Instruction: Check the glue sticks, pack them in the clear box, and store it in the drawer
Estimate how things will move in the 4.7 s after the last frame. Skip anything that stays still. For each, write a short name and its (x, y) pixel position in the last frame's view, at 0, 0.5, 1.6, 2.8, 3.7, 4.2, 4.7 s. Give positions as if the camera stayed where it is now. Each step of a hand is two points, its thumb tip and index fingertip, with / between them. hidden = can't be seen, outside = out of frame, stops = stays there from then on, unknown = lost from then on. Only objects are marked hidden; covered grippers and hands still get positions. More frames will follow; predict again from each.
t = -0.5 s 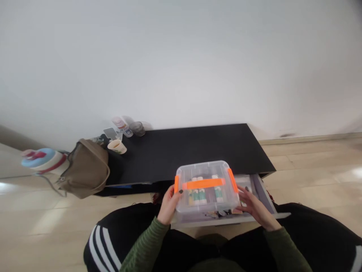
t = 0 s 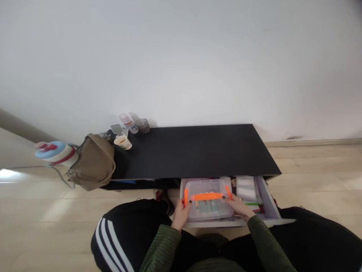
clear plastic box with orange handle: (207, 199) (205, 192) (205, 179) stops
white cabinet drawer: (233, 215) (233, 215) (225, 183) (222, 177) (222, 177) (223, 180) (227, 189)
left hand: (191, 201)/(187, 202) (193, 201)/(190, 193) (209, 194)/(212, 199) (187, 179)/(197, 159) (198, 177)/(199, 170) (200, 183)/(201, 171) (201, 194)/(202, 179)

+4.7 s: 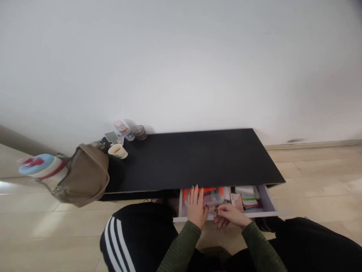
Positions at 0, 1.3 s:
clear plastic box with orange handle: (208, 196) (233, 199)
white cabinet drawer: (231, 206) (188, 210)
left hand: (202, 206)/(202, 189) (217, 225)/(220, 213)
right hand: (215, 211)/(216, 218) (252, 190)/(247, 186)

